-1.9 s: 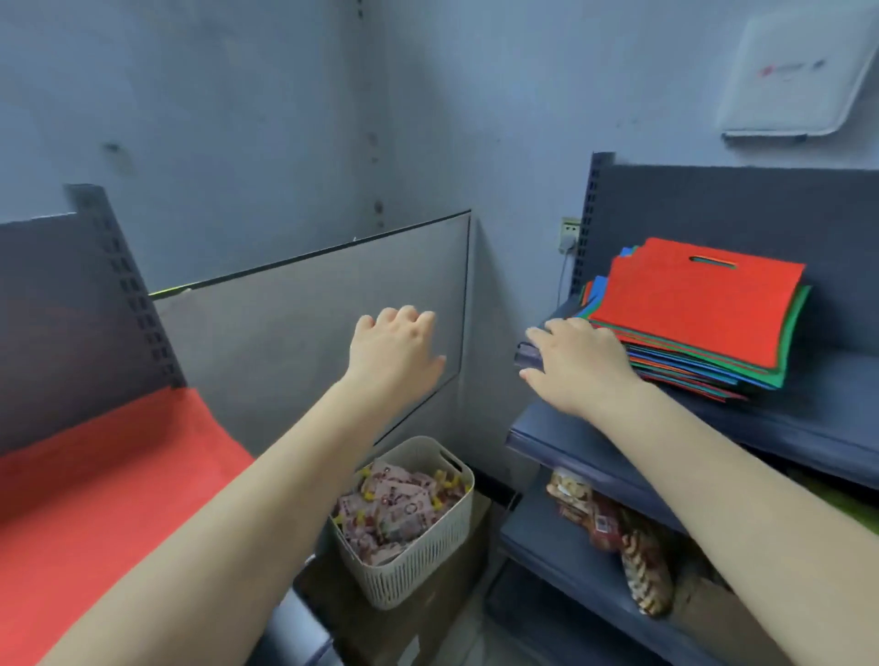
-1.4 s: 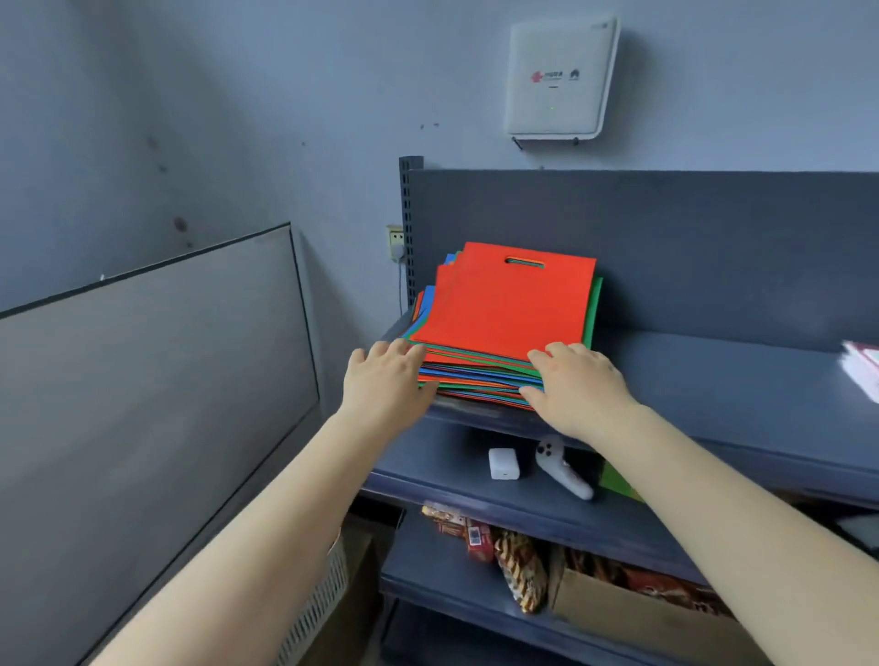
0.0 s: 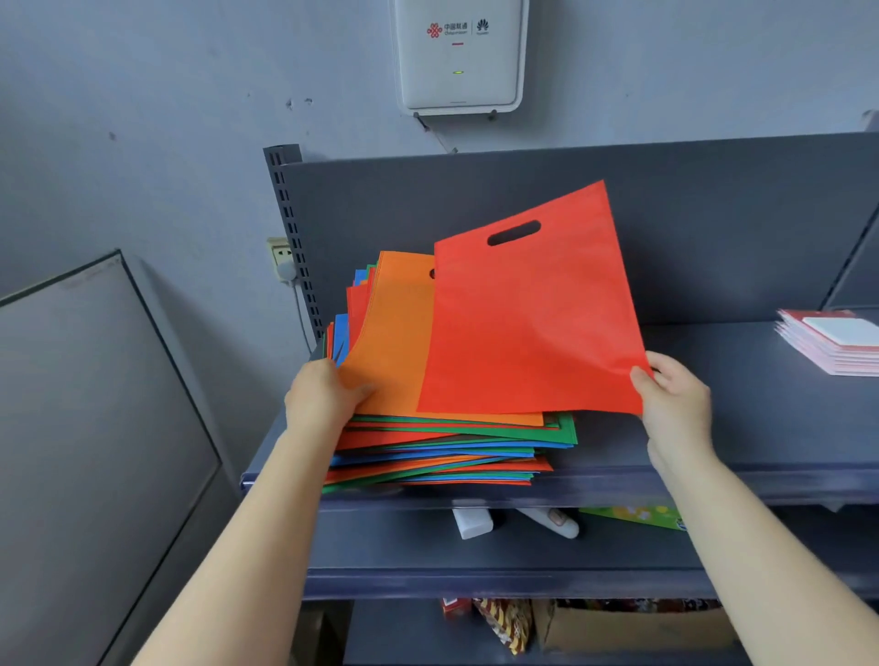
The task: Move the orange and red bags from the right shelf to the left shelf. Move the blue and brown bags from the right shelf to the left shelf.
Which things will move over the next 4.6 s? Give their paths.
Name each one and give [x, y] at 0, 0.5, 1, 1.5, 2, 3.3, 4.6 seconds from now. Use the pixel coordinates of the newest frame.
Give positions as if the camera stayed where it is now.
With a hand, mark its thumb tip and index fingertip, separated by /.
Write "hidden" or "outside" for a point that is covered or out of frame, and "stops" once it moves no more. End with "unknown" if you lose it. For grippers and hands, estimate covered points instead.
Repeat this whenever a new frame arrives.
red non-woven bag: [533, 310] [524, 333] [505, 348] outside hidden hidden hidden
orange non-woven bag: [398, 336] [378, 335] [263, 383] hidden hidden hidden hidden
left hand: [367, 383]/[339, 386] [333, 383]/[338, 381] [203, 616]/[217, 643] unknown
right hand: [632, 372]/[622, 353] [639, 393]/[633, 372] [650, 465]/[647, 439] outside unknown

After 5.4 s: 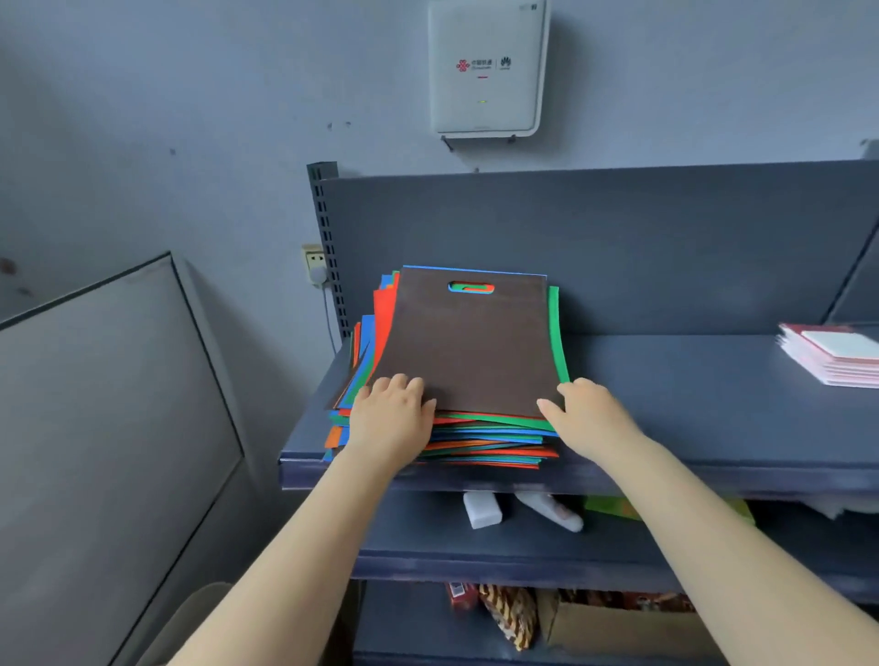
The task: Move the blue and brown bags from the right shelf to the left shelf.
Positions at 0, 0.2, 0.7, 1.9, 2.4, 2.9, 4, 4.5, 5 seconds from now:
brown non-woven bag: [470, 343] [472, 341] [502, 335] [497, 289] [214, 441] hidden hidden hidden hidden
blue non-woven bag: hidden hidden [405, 324] [293, 311] outside hidden hidden hidden hidden
left hand: [432, 394]/[417, 391] [443, 388]/[429, 386] [414, 375]/[400, 362] [211, 429]/[209, 425] unknown
right hand: [540, 394]/[560, 391] [545, 378]/[565, 387] [606, 360]/[601, 360] [616, 383]/[624, 369] [418, 617]/[416, 608] unknown

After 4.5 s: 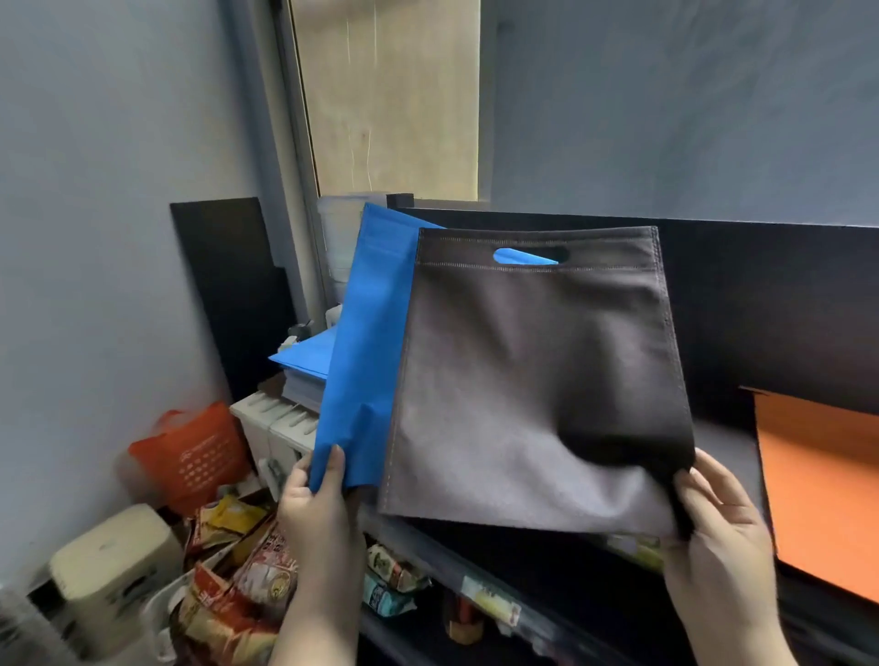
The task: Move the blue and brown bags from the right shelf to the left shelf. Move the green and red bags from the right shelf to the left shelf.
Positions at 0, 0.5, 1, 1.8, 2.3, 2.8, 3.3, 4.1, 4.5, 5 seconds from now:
brown non-woven bag: [536, 382] [456, 316] [433, 330] [496, 349] [644, 437] [617, 431] stops
blue non-woven bag: [371, 350] [356, 307] [380, 330] [384, 343] stops
left hand: [334, 443]/[333, 440] [267, 344]/[264, 343] [288, 326]/[289, 327] [394, 361]/[385, 359] [532, 413]/[528, 405] [771, 413]/[754, 381] outside unknown
right hand: [674, 469]/[672, 443] [508, 370]/[499, 350] [463, 359]/[451, 340] [553, 388]/[550, 365] [760, 493]/[778, 483] outside unknown

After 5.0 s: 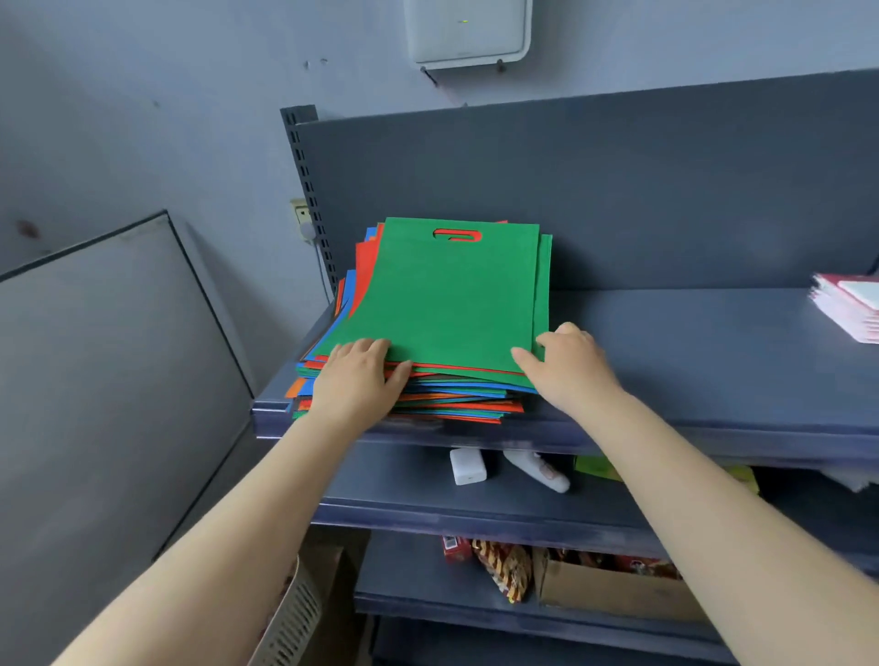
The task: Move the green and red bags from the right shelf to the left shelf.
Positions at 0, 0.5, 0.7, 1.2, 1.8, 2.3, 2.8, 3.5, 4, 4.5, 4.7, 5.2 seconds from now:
green non-woven bag: [446, 295] [480, 295] [491, 302] [506, 300] [509, 290] [354, 248] outside hidden hidden hidden hidden hidden
red non-woven bag: hidden [397, 289] [397, 289] [395, 303] [363, 306] [108, 317] hidden hidden hidden hidden hidden hidden
left hand: [407, 358]/[385, 343] [440, 353]/[422, 352] [391, 337]/[365, 337] [370, 346]/[342, 359] [298, 341]/[303, 340] [33, 476]/[37, 485] unknown
right hand: [514, 342]/[538, 343] [565, 354]/[568, 371] [594, 351]/[584, 358] [609, 348]/[598, 321] [616, 357]/[616, 323] [481, 353]/[495, 328] [14, 550]/outside unknown

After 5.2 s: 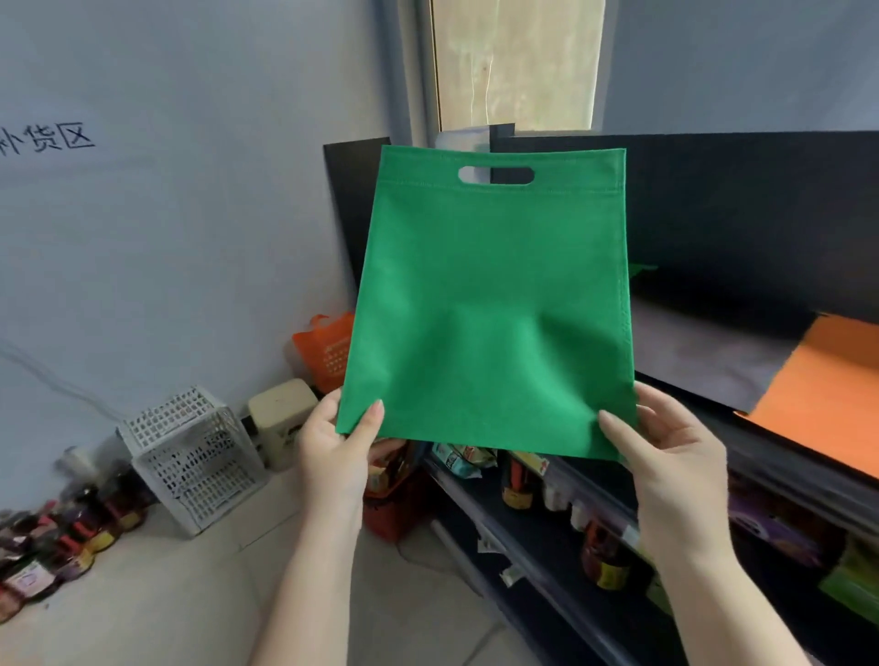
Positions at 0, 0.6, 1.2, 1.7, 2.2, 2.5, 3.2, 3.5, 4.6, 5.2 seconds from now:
green non-woven bag: [494, 302] [518, 266] [559, 261] [562, 291] stops
left hand: [375, 404]/[368, 382] [425, 313]/[418, 303] [457, 256]/[458, 254] [480, 273]/[478, 259] [670, 281]/[682, 262] outside unknown
right hand: [600, 415]/[613, 380] [583, 330]/[591, 310] [576, 297]/[576, 288] [579, 314]/[600, 308] [731, 339]/[788, 330] outside unknown

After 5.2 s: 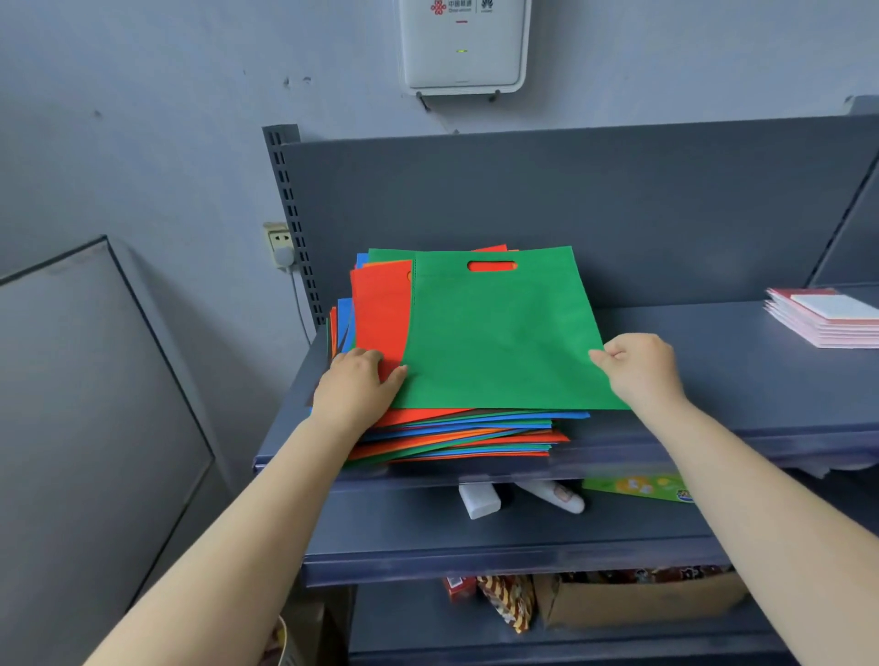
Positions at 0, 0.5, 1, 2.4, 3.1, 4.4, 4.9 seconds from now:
green non-woven bag: [501, 330] [525, 297] [444, 304] hidden hidden hidden hidden
red non-woven bag: [383, 323] [381, 337] [224, 340] hidden hidden hidden hidden
left hand: [403, 363]/[377, 367] [333, 349]/[325, 347] [161, 420]/[163, 411] unknown
right hand: [596, 350]/[616, 376] [622, 345]/[613, 324] [574, 365]/[561, 340] unknown

